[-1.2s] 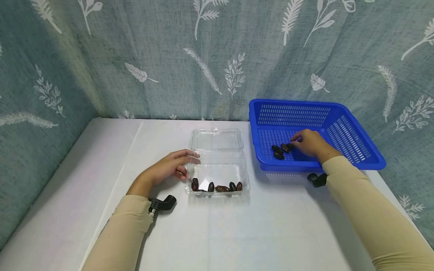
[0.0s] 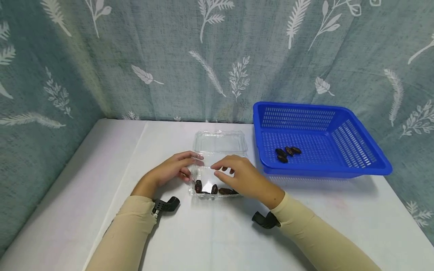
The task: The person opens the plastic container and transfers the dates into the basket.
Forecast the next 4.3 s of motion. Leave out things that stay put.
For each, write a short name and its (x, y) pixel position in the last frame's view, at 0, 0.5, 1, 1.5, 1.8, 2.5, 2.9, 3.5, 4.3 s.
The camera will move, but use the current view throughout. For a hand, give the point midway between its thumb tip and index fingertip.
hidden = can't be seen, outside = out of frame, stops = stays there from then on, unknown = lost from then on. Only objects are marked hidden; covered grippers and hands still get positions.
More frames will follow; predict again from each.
dark brown date: (199, 186) (199, 186) (199, 186) (200, 187) (201, 187) (202, 183) (203, 175) (213, 156) (275, 135)
right hand: (208, 170) (193, 178) (193, 183) (195, 183) (196, 185) (200, 182) (201, 174) (211, 157) (272, 137)

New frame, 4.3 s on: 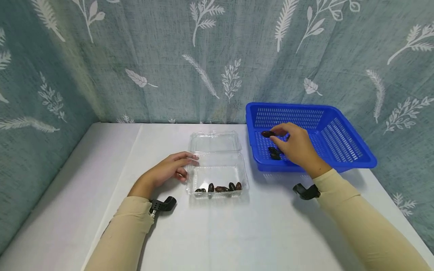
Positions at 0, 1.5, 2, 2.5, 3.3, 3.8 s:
dark brown date: (268, 134) (269, 154) stops
right hand: (264, 136) (266, 140) (236, 150) (203, 177) (196, 191) (197, 187)

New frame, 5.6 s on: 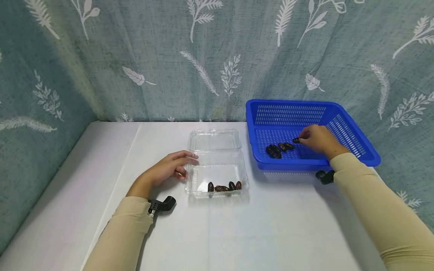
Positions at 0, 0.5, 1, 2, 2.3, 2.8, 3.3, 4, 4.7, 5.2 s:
dark brown date: (211, 187) (211, 187) (211, 187) (211, 187) (211, 187) (210, 187) (209, 182) (246, 142) (288, 136) (299, 139)
right hand: (293, 140) (292, 139) (257, 137) (204, 181) (204, 186) (203, 189) (204, 180) (243, 143) (284, 136) (295, 138)

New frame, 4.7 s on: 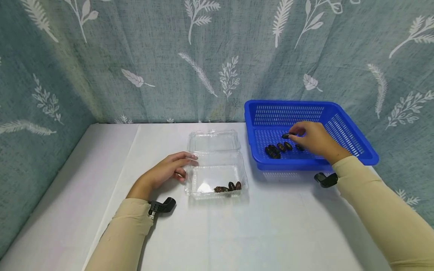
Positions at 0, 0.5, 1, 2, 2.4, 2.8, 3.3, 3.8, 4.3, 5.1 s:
dark brown date: (287, 136) (298, 138) (296, 140) (288, 140) stops
reddish-brown date: (221, 190) (221, 190) (221, 190) (221, 190) (221, 190) (219, 189) (219, 186) (226, 159) (269, 137) (297, 141)
right hand: (283, 136) (293, 138) (293, 139) (222, 163) (210, 182) (213, 192) (213, 188) (220, 162) (262, 139) (289, 143)

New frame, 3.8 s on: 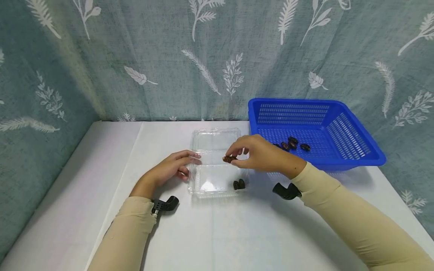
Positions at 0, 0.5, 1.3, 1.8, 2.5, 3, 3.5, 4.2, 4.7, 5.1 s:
reddish-brown date: (230, 159) (273, 136) (301, 141) (300, 148) stops
dark brown date: (236, 185) (236, 185) (236, 185) (236, 185) (236, 185) (236, 185) (235, 189) (232, 190) (238, 182) (263, 155)
right hand: (224, 161) (267, 138) (294, 142) (294, 139) (242, 169) (227, 185) (227, 186) (229, 189) (234, 183) (260, 157)

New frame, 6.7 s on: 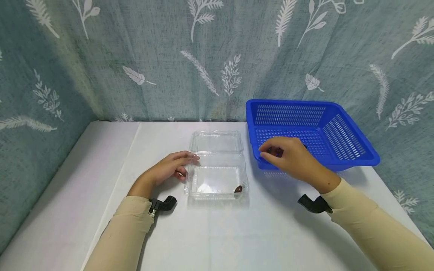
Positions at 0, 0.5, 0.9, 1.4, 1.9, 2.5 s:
reddish-brown date: (239, 189) (239, 189) (239, 189) (236, 194) (234, 190) (246, 164)
right hand: (255, 154) (227, 183) (229, 186) (231, 194) (227, 188) (241, 166)

